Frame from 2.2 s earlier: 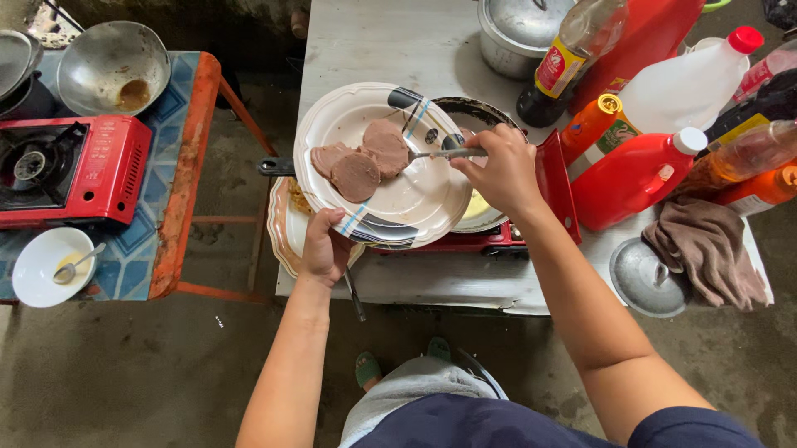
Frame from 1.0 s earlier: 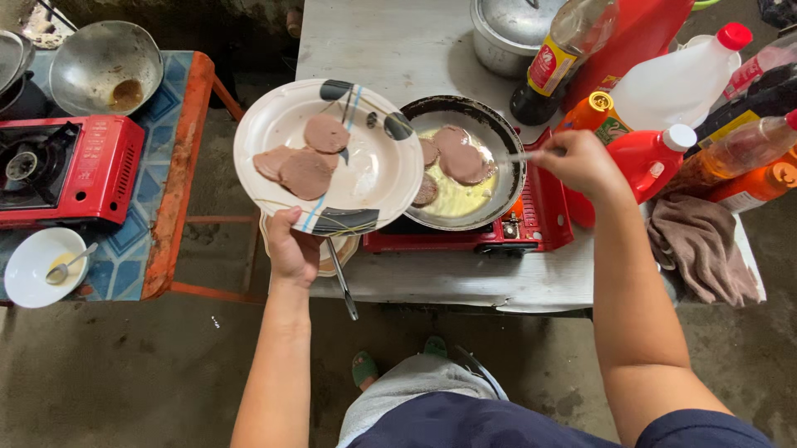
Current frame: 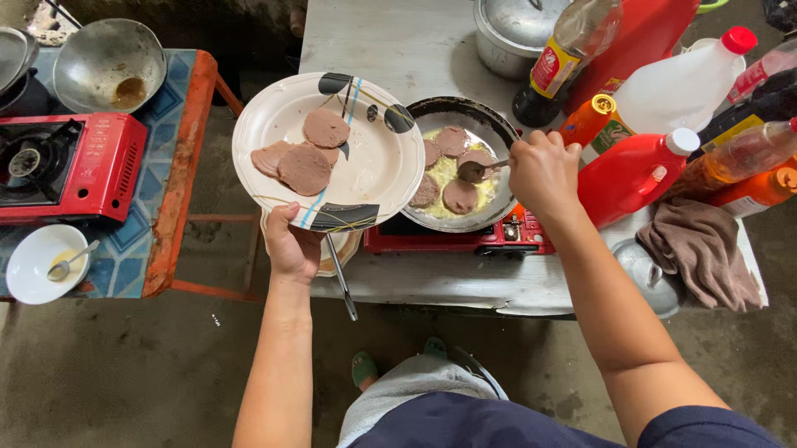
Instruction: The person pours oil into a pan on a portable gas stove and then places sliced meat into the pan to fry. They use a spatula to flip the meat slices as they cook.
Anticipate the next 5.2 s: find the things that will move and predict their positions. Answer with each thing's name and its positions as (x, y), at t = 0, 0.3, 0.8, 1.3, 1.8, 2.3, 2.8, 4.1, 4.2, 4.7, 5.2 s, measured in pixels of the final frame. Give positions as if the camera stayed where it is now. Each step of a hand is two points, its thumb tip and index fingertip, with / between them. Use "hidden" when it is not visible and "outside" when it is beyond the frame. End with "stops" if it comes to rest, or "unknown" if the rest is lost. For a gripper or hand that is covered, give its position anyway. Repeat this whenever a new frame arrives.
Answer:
round white plate with leaf pattern: (329, 152) (331, 152) (351, 156) (380, 169) (371, 164) (377, 164) (375, 158) (324, 159) (318, 156) (324, 155) (318, 152)
metal spoon: (493, 165) (488, 161) (515, 88) (422, 157) (444, 169) (422, 186) (469, 136) (502, 144) (511, 155) (487, 155) (510, 173)
round pink meat slice: (326, 127) (327, 127) (351, 130) (380, 137) (370, 138) (378, 138) (376, 131) (455, 135) (460, 152) (449, 171) (450, 172)
round pink meat slice: (305, 169) (306, 168) (326, 174) (354, 182) (368, 192) (366, 194) (393, 187) (348, 185) (344, 182) stops
pile of thin meat scraps: (270, 158) (272, 157) (296, 156) (327, 163) (329, 163) (335, 161) (333, 157) (284, 161) (278, 159) stops
left hand: (292, 204)/(302, 190) (293, 204)/(302, 189) (310, 212)/(314, 206) (332, 215)/(343, 210) (324, 209)/(335, 204) (330, 208)/(337, 204) (324, 209)/(333, 206) (277, 208)/(287, 201) (270, 208)/(280, 202) (276, 206)/(289, 192) (271, 205)/(285, 188)
right hand: (517, 160)/(519, 160) (511, 156)/(514, 156) (549, 119)/(547, 119) (469, 157)/(469, 152) (480, 158)/(487, 160) (461, 172)/(460, 170) (505, 131)/(511, 133) (537, 141)/(537, 139) (536, 152)/(537, 150) (514, 153)/(510, 154) (543, 167)/(538, 165)

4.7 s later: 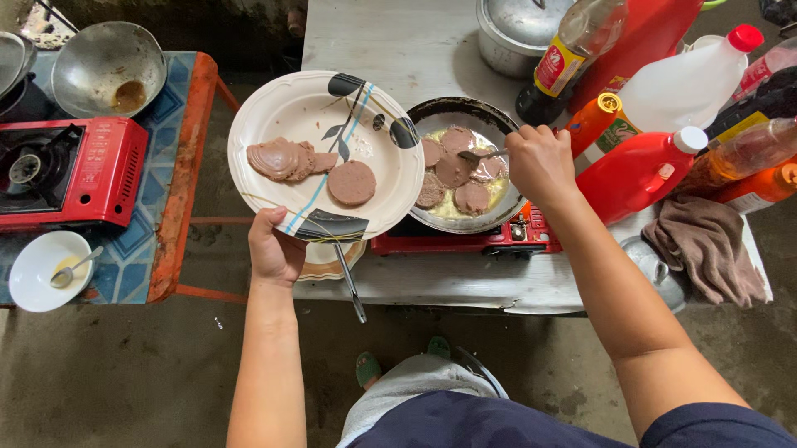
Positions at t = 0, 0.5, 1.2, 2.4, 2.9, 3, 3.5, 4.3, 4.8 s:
round white plate with leaf pattern: (326, 156) (320, 153) (320, 149) (320, 153) (325, 150) (326, 151) (327, 150) (343, 160) (370, 170)
metal spoon: (491, 154) (513, 171) (485, 170) (508, 169) (474, 196) (484, 196) (502, 199) (500, 116) (455, 175)
round pink meat slice: (351, 183) (347, 180) (347, 177) (347, 179) (350, 177) (351, 178) (352, 177) (364, 187) (388, 199)
pile of thin meat scraps: (285, 159) (279, 158) (278, 154) (279, 158) (284, 154) (285, 155) (286, 154) (302, 161) (334, 165)
left hand: (278, 208)/(291, 193) (273, 207)/(287, 189) (271, 204)/(286, 189) (270, 207)/(285, 191) (276, 205)/(290, 185) (275, 205)/(289, 185) (276, 204)/(288, 189) (292, 211)/(300, 205) (322, 213)/(333, 203)
right hand: (517, 152)/(514, 152) (547, 166)/(542, 163) (510, 163)/(512, 165) (538, 156)/(539, 154) (500, 184)/(502, 186) (512, 186)/(508, 183) (539, 192)/(536, 186) (540, 128)/(550, 125) (494, 169)/(487, 166)

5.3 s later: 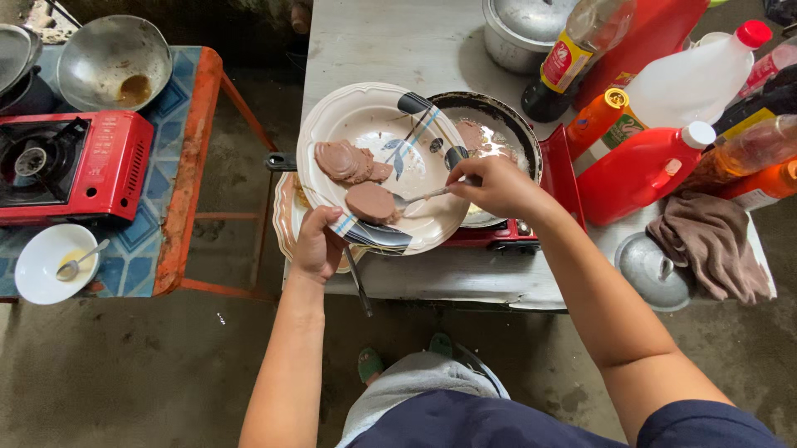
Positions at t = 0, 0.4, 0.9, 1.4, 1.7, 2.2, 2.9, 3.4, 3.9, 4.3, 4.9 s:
round white plate with leaf pattern: (384, 168) (349, 153) (312, 140) (317, 137) (316, 140) (367, 162) (417, 209) (373, 188) (297, 149) (307, 86) (340, 129)
metal spoon: (421, 197) (464, 162) (502, 186) (479, 180) (483, 177) (481, 138) (449, 179) (402, 157) (322, 119) (323, 66) (341, 115)
round pink meat slice: (370, 202) (407, 165) (453, 200) (449, 201) (461, 207) stops
pile of thin meat scraps: (347, 163) (309, 154) (274, 148) (279, 145) (278, 147) (329, 165) (378, 197) (327, 180) (251, 134) (269, 77) (313, 125)
left hand: (332, 211)/(343, 199) (302, 203)/(310, 199) (278, 196)/(289, 188) (280, 194)/(292, 186) (278, 196)/(288, 194) (320, 210)/(327, 187) (346, 238)/(369, 224) (275, 214)/(305, 189) (192, 155)/(235, 139) (246, 102)/(255, 93) (304, 141)/(309, 140)
right hand: (454, 190)/(454, 186) (497, 158)/(499, 150) (523, 182)/(524, 177) (508, 172)/(507, 173) (513, 169)/(512, 170) (521, 158)/(514, 143) (498, 194)/(484, 179) (494, 139)/(473, 120) (385, 108)/(382, 94) (349, 59)/(366, 51) (359, 110)/(371, 109)

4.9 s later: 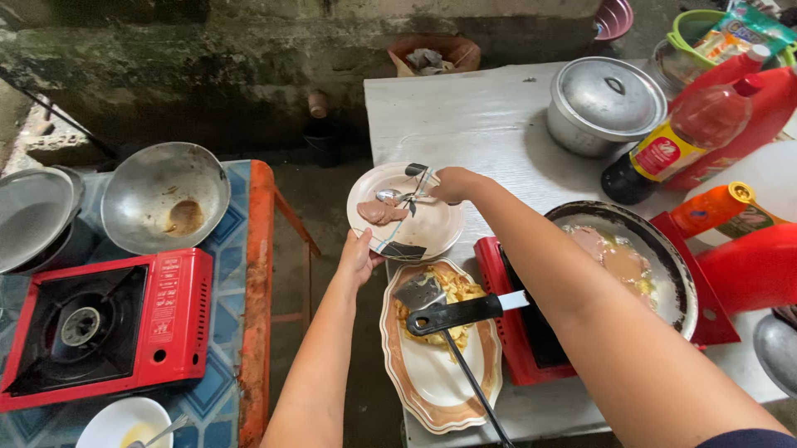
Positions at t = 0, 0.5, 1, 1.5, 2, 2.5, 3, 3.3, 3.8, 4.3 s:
round white plate with leaf pattern: (406, 212) (421, 209) (435, 197) stops
metal spoon: (406, 198) (417, 195) (439, 180) stops
long metal spatula: (458, 352) (458, 352) (458, 352) (458, 352) (446, 346) (450, 369) (465, 382) (543, 320) (679, 260) (739, 242)
pile of thin meat scraps: (380, 212) (396, 214) (413, 204) stops
left hand: (368, 228)/(371, 225) (376, 213)/(354, 212) (353, 242)/(343, 229) (449, 346)/(424, 345) (453, 351)/(439, 362) (478, 377)/(473, 376) (535, 394)/(514, 388) (582, 404)/(552, 377) (588, 386)/(552, 359) (549, 326)/(566, 324)
right hand: (430, 194)/(436, 188) (433, 200)/(434, 184) (508, 238)/(501, 201) (689, 266)/(673, 227) (739, 299)/(708, 265) (579, 397)/(552, 366) (549, 412)/(543, 400) (595, 387)/(581, 378) (681, 343)/(681, 357) (741, 306)/(738, 318)

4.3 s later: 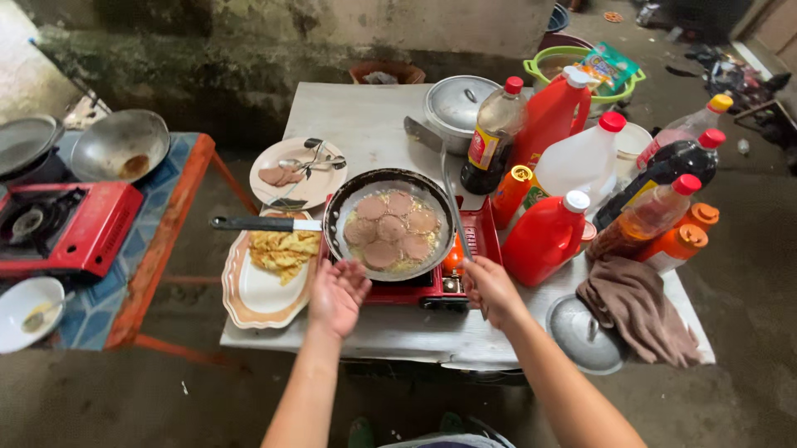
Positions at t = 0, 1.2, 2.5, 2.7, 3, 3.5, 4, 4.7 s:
long metal spatula: (453, 205) (450, 170) (432, 178) (433, 184) (433, 189) (439, 194) (433, 213) (424, 196)
left hand: (325, 262)/(342, 264) (289, 269)/(297, 268) (446, 302)/(439, 317) (442, 297)/(445, 310) (436, 298)/(443, 304) (438, 308)/(439, 311) (312, 308)/(321, 308) (255, 284)/(265, 283)
right hand: (466, 260)/(466, 271) (466, 219)/(469, 230) (466, 228)/(463, 227) (469, 233)/(466, 232) (470, 236)/(467, 236) (476, 240)/(474, 238) (473, 255)/(468, 248) (463, 242)/(462, 238)

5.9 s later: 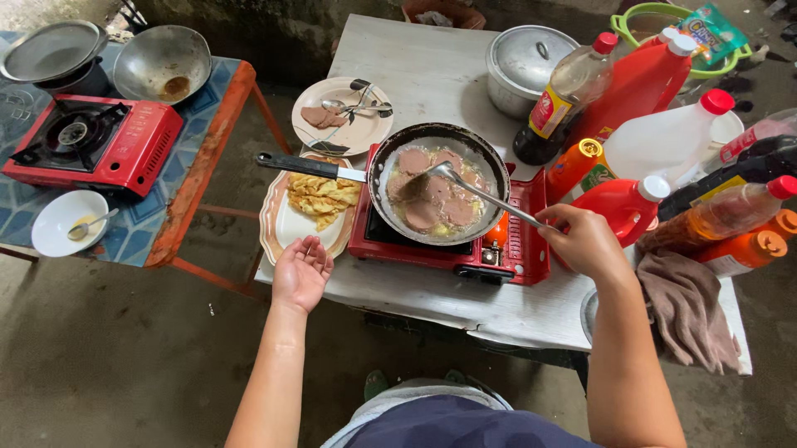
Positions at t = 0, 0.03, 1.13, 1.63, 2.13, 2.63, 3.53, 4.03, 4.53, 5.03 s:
long metal spatula: (486, 195) (485, 195) (498, 196) (486, 200) (506, 188) (492, 183) (476, 182) (498, 207) (500, 227) (468, 250)
left hand: (299, 241)/(308, 241) (299, 241)/(308, 241) (296, 245)/(304, 246) (298, 245)/(306, 247) (299, 245)/(307, 245) (298, 246)/(307, 247) (357, 243)/(364, 244) (402, 267)/(413, 269) (414, 286)/(428, 285) (378, 288)/(387, 278)
right hand: (541, 230)/(540, 216) (539, 228)/(538, 214) (564, 229)/(557, 210) (549, 235)/(544, 218) (571, 228)/(568, 210) (547, 219)/(547, 203) (468, 262)/(462, 251) (483, 287)/(474, 272) (502, 302)/(483, 301) (448, 299)/(437, 292)

